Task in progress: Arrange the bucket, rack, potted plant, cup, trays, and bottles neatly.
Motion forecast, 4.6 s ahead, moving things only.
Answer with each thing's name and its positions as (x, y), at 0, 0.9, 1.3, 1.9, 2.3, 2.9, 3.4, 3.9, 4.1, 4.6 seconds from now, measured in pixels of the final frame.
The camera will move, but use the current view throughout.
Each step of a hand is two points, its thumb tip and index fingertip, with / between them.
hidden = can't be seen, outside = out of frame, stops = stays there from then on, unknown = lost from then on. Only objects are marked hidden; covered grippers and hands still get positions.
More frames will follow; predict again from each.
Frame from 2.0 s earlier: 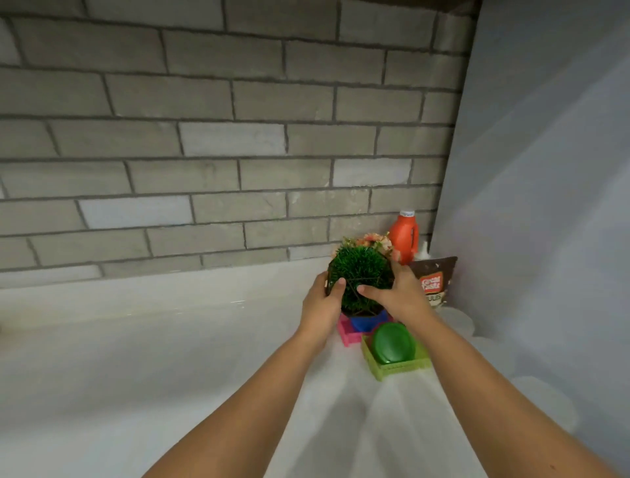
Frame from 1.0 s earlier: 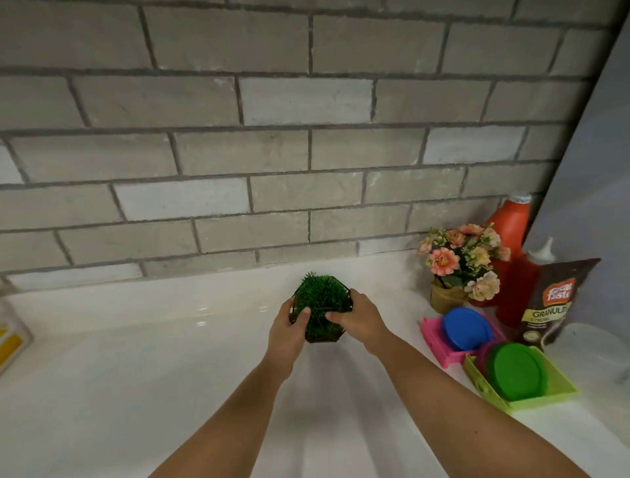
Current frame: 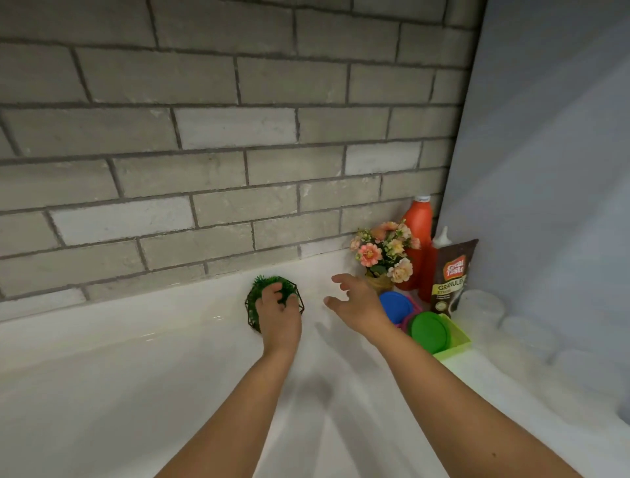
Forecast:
clear three-cup container set: (525, 350) (525, 350) (510, 347) (479, 299) (383, 297) (166, 356) (120, 374) (99, 393) (98, 391) (98, 378)
left hand: (290, 294)/(281, 283) (523, 369)/(521, 359) (541, 380)/(536, 370) (541, 356)/(539, 353) (434, 370)/(422, 359) outside outside outside outside outside
right hand: (325, 295)/(331, 275) (551, 385)/(569, 336) (582, 395)/(589, 351) (596, 370)/(599, 330) (478, 400)/(480, 361) outside/(165, 431) (84, 349)/(134, 327) (101, 387)/(109, 360) (87, 395)/(97, 368) (51, 420)/(54, 374)

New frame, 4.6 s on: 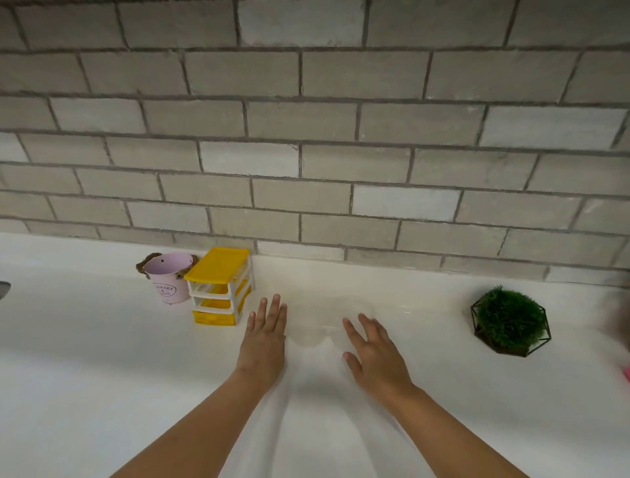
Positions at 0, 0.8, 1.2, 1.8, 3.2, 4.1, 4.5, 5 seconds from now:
clear three-cup container set: (309, 320) (309, 296) stops
lime green drawer tray: outside outside outside outside outside outside (550, 441) (380, 468)
green round lid: outside outside outside outside outside outside (572, 433) (391, 464)
pink round lid: hidden hidden hidden hidden hidden outside (518, 418) (353, 448)
left hand: (279, 341)/(279, 302) (284, 306)/(283, 273) (291, 303)/(287, 272) (429, 316)/(429, 287) outside outside (503, 405)/(522, 449) (350, 411)/(378, 459)
right hand: (344, 346)/(344, 312) (344, 321)/(339, 286) (349, 318)/(348, 277) (483, 351)/(487, 313) outside outside (621, 425)/(626, 439) (433, 420)/(432, 437)

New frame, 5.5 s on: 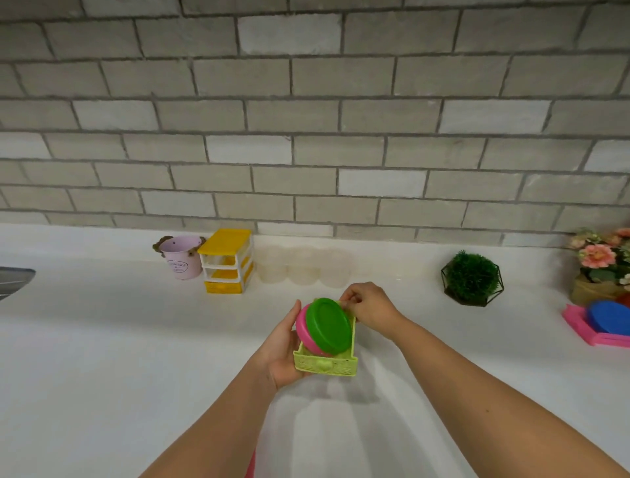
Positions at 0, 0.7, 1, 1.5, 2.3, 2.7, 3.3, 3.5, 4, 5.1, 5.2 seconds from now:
lime green drawer tray: (327, 345) (295, 301) (295, 294) (283, 292) (286, 297) (276, 292) (267, 293) (268, 294) (259, 300) (195, 286) (198, 287)
green round lid: (328, 325) (291, 277) (300, 256) (330, 252) (338, 255) stops
pink round lid: (308, 330) (279, 296) (292, 294) (281, 294) (278, 288) (294, 244) (299, 254) (300, 254) stops
left hand: (310, 301)/(336, 322) (273, 274)/(299, 282) (273, 272)/(298, 284) (264, 274)/(288, 284) (273, 278)/(289, 280) (258, 282)/(277, 286) (248, 280)/(267, 284) (248, 280)/(266, 284) (237, 285)/(257, 288) (173, 266)/(183, 267) (176, 257)/(185, 253)
right hand: (345, 304)/(340, 308) (277, 295)/(281, 255) (286, 266)/(294, 238) (319, 257)/(327, 245) (265, 301)/(261, 267) (280, 252)/(294, 230) (290, 256)/(293, 242) (288, 256)/(292, 242) (268, 265)/(262, 258) (200, 298)/(210, 298) (203, 298)/(215, 298)

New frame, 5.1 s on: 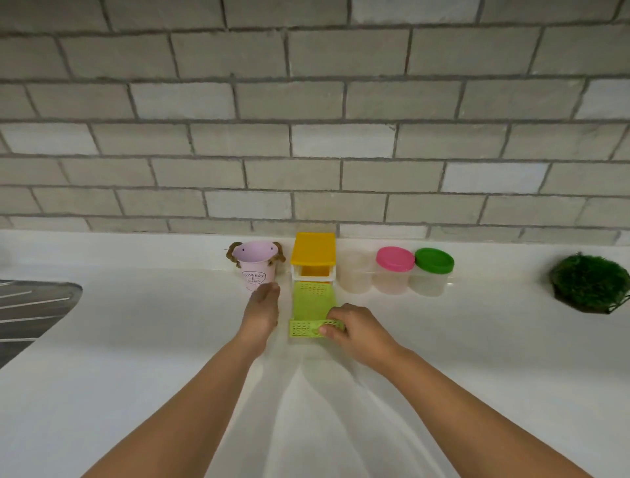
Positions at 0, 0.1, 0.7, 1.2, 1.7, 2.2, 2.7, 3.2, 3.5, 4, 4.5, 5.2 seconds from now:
lime green drawer tray: (314, 309) (316, 309) (311, 304) (315, 287) (310, 284) stops
left hand: (275, 283)/(279, 282) (279, 272)/(281, 265) (300, 259)/(306, 254) (299, 257)/(307, 254) (300, 256)/(305, 252) (355, 257)/(353, 250) (595, 318)/(584, 302) outside outside outside outside outside
right hand: (321, 322)/(325, 320) (322, 322)/(328, 319) (314, 318)/(323, 316) (320, 288)/(330, 280) (328, 287)/(343, 279) (404, 284)/(409, 293) outside outside outside outside outside outside

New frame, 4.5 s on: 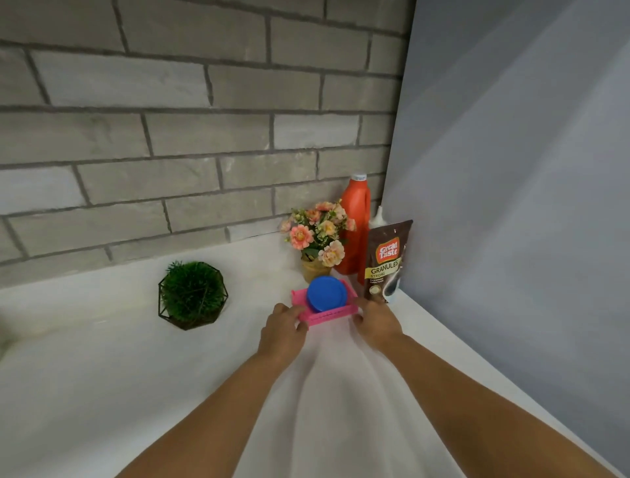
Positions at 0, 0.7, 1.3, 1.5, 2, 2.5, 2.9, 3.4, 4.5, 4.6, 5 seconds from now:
pink drawer tray: (326, 304) (301, 318) (165, 372) (66, 412) outside outside outside outside outside outside outside
blue round lid: (327, 294) (302, 306) (155, 359) (42, 402) outside outside outside outside outside stops
left hand: (305, 322)/(305, 311) (258, 317)/(264, 313) (95, 357)/(120, 385) outside/(2, 434) outside outside outside outside outside outside outside
right hand: (355, 312)/(347, 297) (330, 320)/(331, 323) (199, 368)/(197, 361) (95, 408)/(92, 395) outside outside outside outside outside outside outside

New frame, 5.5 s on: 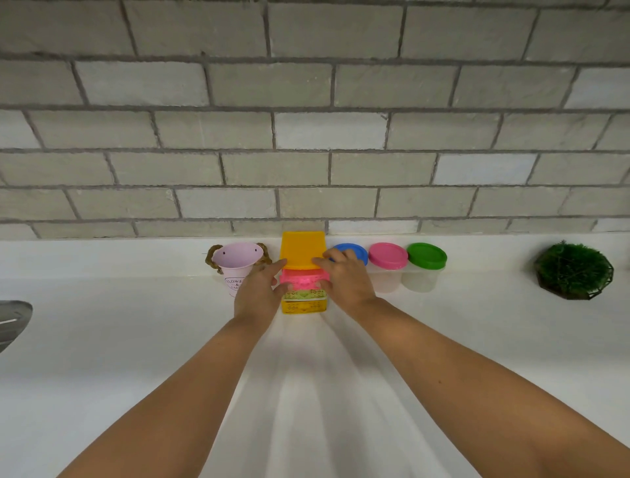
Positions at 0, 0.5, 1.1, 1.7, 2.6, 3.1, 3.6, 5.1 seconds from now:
pink drawer tray: (304, 279) (303, 277) (305, 264) stops
left hand: (290, 282)/(285, 258) (275, 267)/(281, 256) (301, 266)/(293, 252) (487, 288)/(475, 286) outside outside outside outside
right hand: (319, 277)/(312, 253) (320, 270)/(313, 258) (349, 274)/(351, 251) (543, 316)/(534, 317) outside outside outside outside

